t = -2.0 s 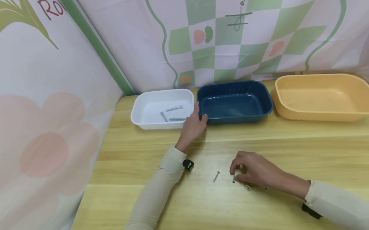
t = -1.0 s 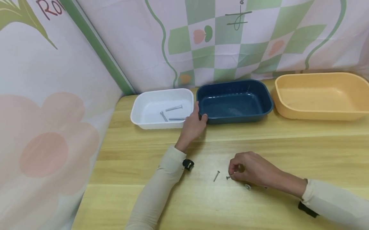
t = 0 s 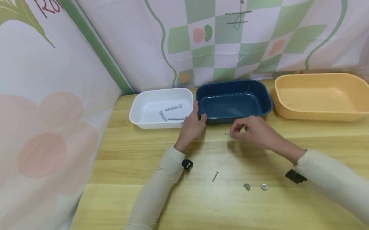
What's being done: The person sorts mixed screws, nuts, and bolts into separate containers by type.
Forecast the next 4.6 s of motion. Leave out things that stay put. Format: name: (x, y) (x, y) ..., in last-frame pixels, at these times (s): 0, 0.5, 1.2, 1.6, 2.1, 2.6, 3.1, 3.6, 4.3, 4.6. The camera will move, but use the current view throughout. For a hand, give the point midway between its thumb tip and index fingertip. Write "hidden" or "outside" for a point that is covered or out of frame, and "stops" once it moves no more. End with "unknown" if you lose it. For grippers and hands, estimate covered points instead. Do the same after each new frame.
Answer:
small dark screw: (228, 134) (233, 116) (233, 110) (235, 111) hidden hidden hidden hidden hidden hidden
right hand: (238, 135) (243, 117) (242, 111) (244, 111) (245, 111) (257, 113) (265, 122) (266, 135) (255, 155) (249, 159)

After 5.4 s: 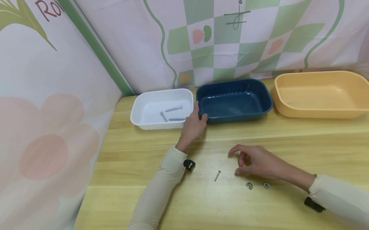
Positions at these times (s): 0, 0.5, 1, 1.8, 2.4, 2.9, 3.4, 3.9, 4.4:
thin silver screw: (217, 176) (217, 176) (217, 176) (218, 178) (213, 175) (214, 165) (219, 151) (229, 130) (230, 118)
right hand: (239, 164) (231, 170) (226, 174) (227, 177) (222, 175) (224, 166) (229, 152) (238, 131) (240, 120)

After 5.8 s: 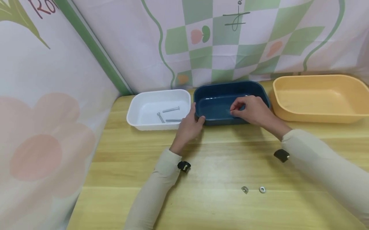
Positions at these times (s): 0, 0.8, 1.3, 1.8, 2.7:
thin silver screw: (230, 111) (255, 101) stops
left hand: (207, 109) (211, 116) (218, 133) (225, 157) (231, 182)
right hand: (239, 112) (253, 102) (286, 96) (346, 91) (361, 87)

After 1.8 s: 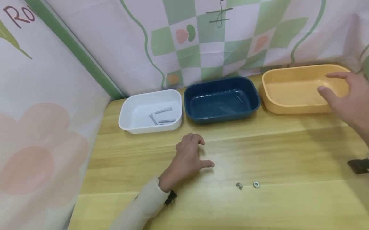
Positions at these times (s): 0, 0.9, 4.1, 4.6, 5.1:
dull metal nut: (239, 186) (239, 186) (240, 188) (242, 157) (256, 136)
left hand: (217, 155) (224, 179) (247, 188) (249, 159) (262, 139)
right hand: (332, 82) (346, 77) unknown

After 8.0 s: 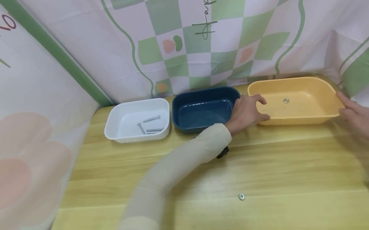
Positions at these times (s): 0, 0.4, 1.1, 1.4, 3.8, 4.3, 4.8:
left hand: (275, 111) (278, 128) (245, 163) (236, 168) (252, 194) stops

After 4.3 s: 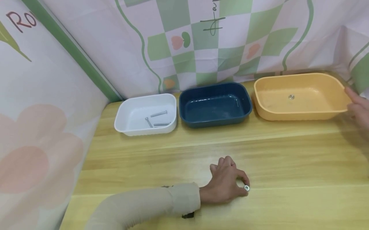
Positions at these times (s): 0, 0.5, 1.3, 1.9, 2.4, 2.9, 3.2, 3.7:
round silver nut: (247, 188) (246, 186) (243, 184) (241, 177) (247, 149) (255, 127) (263, 116) (271, 105)
left hand: (256, 191) (256, 189) (250, 185) (247, 179) (255, 150) (263, 130) (271, 120) (279, 109)

